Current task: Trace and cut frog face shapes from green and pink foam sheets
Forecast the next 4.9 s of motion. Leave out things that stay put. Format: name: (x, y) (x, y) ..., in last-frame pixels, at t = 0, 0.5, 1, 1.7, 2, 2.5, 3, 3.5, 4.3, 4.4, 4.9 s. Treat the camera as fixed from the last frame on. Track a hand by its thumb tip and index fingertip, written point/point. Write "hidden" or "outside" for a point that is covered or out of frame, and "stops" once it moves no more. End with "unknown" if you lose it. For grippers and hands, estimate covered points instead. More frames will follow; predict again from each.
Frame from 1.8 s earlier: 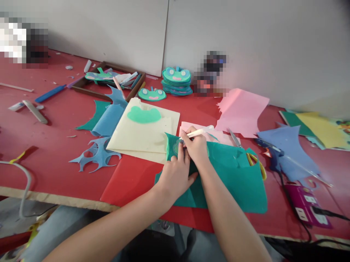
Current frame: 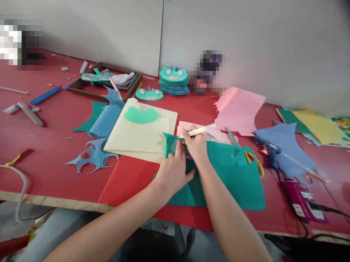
white marker pen: (197, 131) (197, 131) (197, 131) (209, 132) (202, 133) (201, 133) (202, 132) (202, 131) (200, 133) (201, 131) (202, 131)
right hand: (183, 129)/(187, 138) (185, 130)/(188, 138) (186, 131)/(190, 139) (192, 128)/(196, 136) (188, 131)/(192, 139) (187, 131)/(193, 139) (190, 132)/(194, 139) (190, 133)/(195, 140) (188, 132)/(192, 140) (189, 133)/(194, 140) (191, 133)/(195, 140)

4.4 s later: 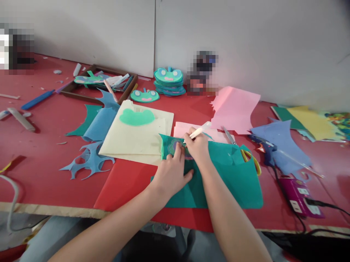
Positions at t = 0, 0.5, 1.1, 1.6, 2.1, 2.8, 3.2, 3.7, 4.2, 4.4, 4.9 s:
white marker pen: (197, 132) (199, 131) (213, 134) (219, 143) (214, 138) (207, 138) (207, 138) (207, 139) (208, 139) (204, 139) (217, 151)
right hand: (186, 134)/(191, 141) (188, 134)/(192, 140) (197, 129)/(199, 138) (201, 134)/(201, 136) (199, 135)/(200, 143) (195, 137)/(198, 145) (195, 136)/(198, 144) (195, 136)/(197, 144) (193, 136)/(194, 142) (191, 137)/(193, 144) (212, 142)/(210, 141)

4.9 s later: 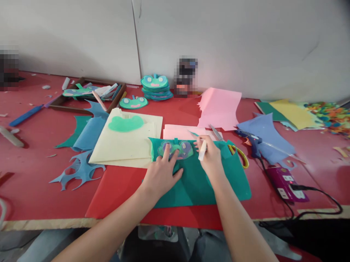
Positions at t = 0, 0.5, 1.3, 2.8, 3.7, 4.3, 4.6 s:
white marker pen: (203, 149) (214, 148) (209, 150) (230, 142) (193, 138) (193, 139) (190, 140)
green and purple frog face template: (176, 149) (185, 138) (92, 91) (95, 125) stops
left hand: (180, 168)/(178, 150) (169, 150)/(161, 135) (85, 115)/(70, 94) (181, 180)/(186, 163) (183, 178)/(183, 160) stops
right hand: (197, 141)/(196, 140) (204, 140)/(212, 141) (198, 143)/(205, 142) (211, 133)/(207, 136) (181, 136)/(183, 143) (182, 137)/(183, 144) (179, 138)/(182, 145)

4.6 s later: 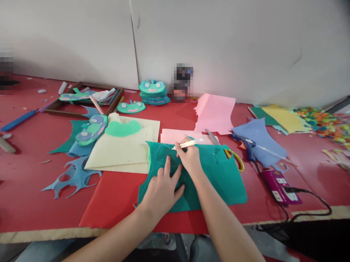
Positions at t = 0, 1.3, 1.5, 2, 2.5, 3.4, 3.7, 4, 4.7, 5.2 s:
white marker pen: (188, 144) (188, 144) (189, 144) (190, 143) (212, 144) (206, 141) (204, 141) (176, 152) (141, 128) (145, 140)
left hand: (181, 183)/(181, 165) (181, 183)/(181, 165) (181, 182)/(182, 164) (182, 183)/(182, 164) (177, 191)/(190, 178) (175, 190)/(191, 177) (175, 191)/(191, 177) (180, 173)/(184, 167) (138, 140)/(138, 137) (178, 180)/(185, 161)
right hand: (177, 143)/(179, 149) (177, 143)/(179, 150) (177, 142)/(179, 149) (180, 142)/(183, 149) (215, 137)/(216, 143) (209, 136)/(212, 145) (207, 135)/(207, 141) (183, 146)/(176, 141) (181, 149)/(176, 136) (205, 146)/(200, 144)

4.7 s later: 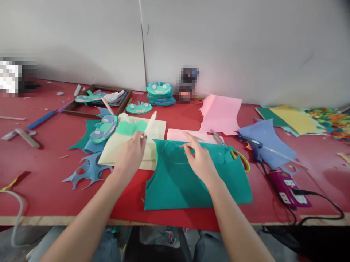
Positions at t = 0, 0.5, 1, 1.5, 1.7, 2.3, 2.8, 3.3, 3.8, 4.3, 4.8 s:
white marker pen: (149, 127) (153, 138) stops
large teal green foam sheet: (197, 174) (197, 174) (197, 174) (197, 174) (197, 174) (197, 174) (197, 174) (197, 174) (197, 179) (166, 140) (164, 132)
scissors with red and yellow handles: (228, 148) (228, 148) (227, 147) (228, 147) (227, 147) (292, 130) (220, 143) (213, 144) (213, 144) (266, 137) (218, 140)
left hand: (146, 138)/(146, 136) (184, 176)/(190, 158) (186, 186)/(199, 184) (186, 187)/(200, 184) (185, 187)/(201, 184) (185, 187)/(201, 185) (176, 162)/(184, 158) (164, 149)/(164, 135) (172, 152)/(173, 151) (134, 122)/(136, 117) (146, 129)/(150, 121)
right hand: (187, 147)/(182, 135) (210, 146)/(206, 144) (236, 157)/(236, 158) (236, 165)/(233, 156) (233, 163)/(234, 153) (272, 151)/(291, 143) (210, 143)/(216, 155) (203, 144)/(209, 156) (203, 144)/(210, 158) (243, 141)/(245, 157) (197, 147)/(202, 148)

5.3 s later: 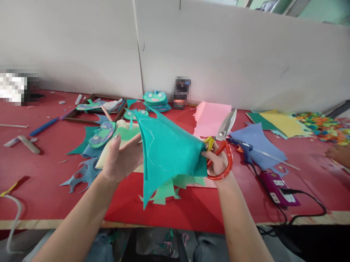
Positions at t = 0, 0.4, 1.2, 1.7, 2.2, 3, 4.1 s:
large teal green foam sheet: (167, 151) (166, 153) (168, 140) (173, 135) (174, 136) (183, 142) (180, 143)
scissors with red and yellow handles: (220, 142) (214, 140) (205, 140) (211, 138) (213, 138) (217, 138) (213, 138)
left hand: (121, 133)/(146, 133) (143, 146)/(152, 141) (156, 145)/(158, 138) (153, 142)/(143, 121) (148, 139)/(145, 128) (149, 151)/(147, 163) (161, 151)/(164, 147)
right hand: (201, 153)/(207, 149) (202, 154)/(206, 150) (195, 150)/(206, 146) (198, 148)/(211, 145) (198, 148)/(212, 146) (203, 146)/(216, 144) (201, 146)/(211, 144)

